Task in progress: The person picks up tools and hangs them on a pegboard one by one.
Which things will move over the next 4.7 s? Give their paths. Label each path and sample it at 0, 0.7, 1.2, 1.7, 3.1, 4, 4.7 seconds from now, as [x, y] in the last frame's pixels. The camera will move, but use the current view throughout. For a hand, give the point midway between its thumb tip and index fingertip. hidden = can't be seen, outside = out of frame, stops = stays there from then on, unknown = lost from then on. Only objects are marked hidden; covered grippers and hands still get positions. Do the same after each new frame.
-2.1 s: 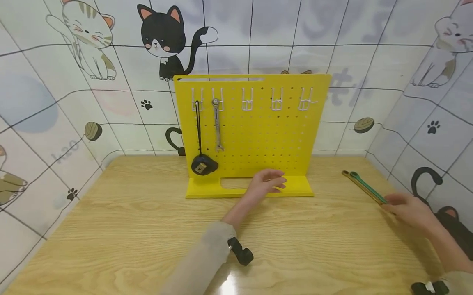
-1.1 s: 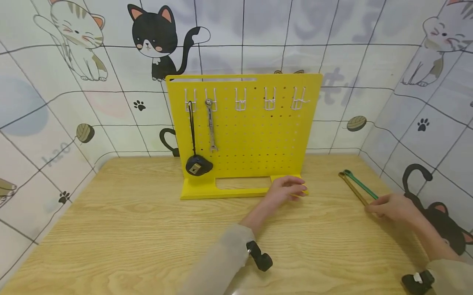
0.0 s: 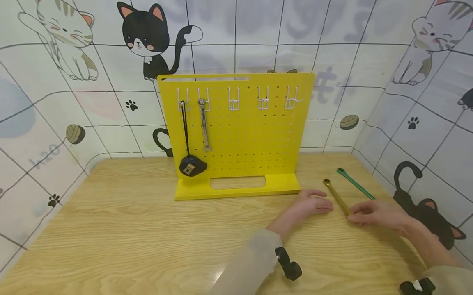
gold combination wrench: [338, 198] [334, 199] [330, 196] [317, 186] [270, 165] [249, 147] [241, 132]
left hand: [332, 199] [336, 197] [333, 189] [321, 183] [274, 161] [253, 144] [246, 128]
right hand: [353, 216] [350, 224] [342, 222] [335, 213] [283, 190] [257, 173] [245, 159]

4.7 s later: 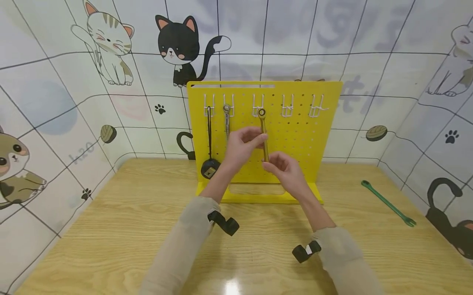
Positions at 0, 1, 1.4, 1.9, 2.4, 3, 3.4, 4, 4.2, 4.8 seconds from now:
gold combination wrench: [265, 138] [259, 131] [259, 129] stops
left hand: [269, 133] [265, 127] [263, 126] [262, 126] [260, 134] [255, 142] [253, 147] [254, 160] [256, 165] [267, 173]
right hand: [267, 164] [261, 154] [259, 151] [260, 149] [261, 151] [265, 155] [272, 157] [284, 162] [290, 164] [312, 167]

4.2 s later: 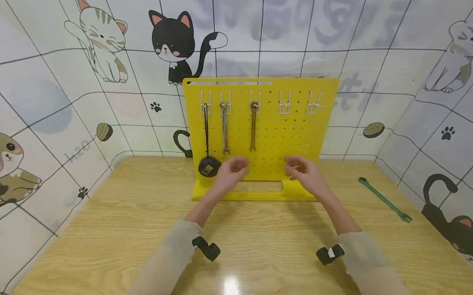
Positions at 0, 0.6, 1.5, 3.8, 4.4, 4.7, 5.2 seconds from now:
green combination wrench: [384, 199] [384, 199] hidden hidden [370, 212] [364, 213] [360, 215]
left hand: [252, 165] [264, 173] [281, 179] [335, 198] [349, 205] [354, 208] [358, 210]
right hand: [287, 164] [309, 167] [356, 177] unknown

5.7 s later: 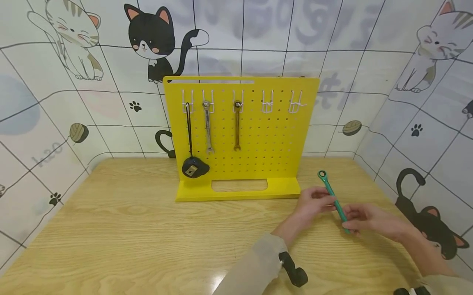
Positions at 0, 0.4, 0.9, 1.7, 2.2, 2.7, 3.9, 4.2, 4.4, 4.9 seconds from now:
green combination wrench: [335, 202] [329, 195] [319, 189] [291, 173] [282, 161] [274, 147] [270, 134] [269, 133] stops
left hand: [338, 195] [333, 190] [323, 185] [296, 170] [286, 157] [279, 143] [275, 131] [273, 130] stops
right hand: [348, 223] [340, 219] [328, 214] [296, 197] [286, 184] [277, 169] [272, 155] [270, 154] [269, 153] [265, 151]

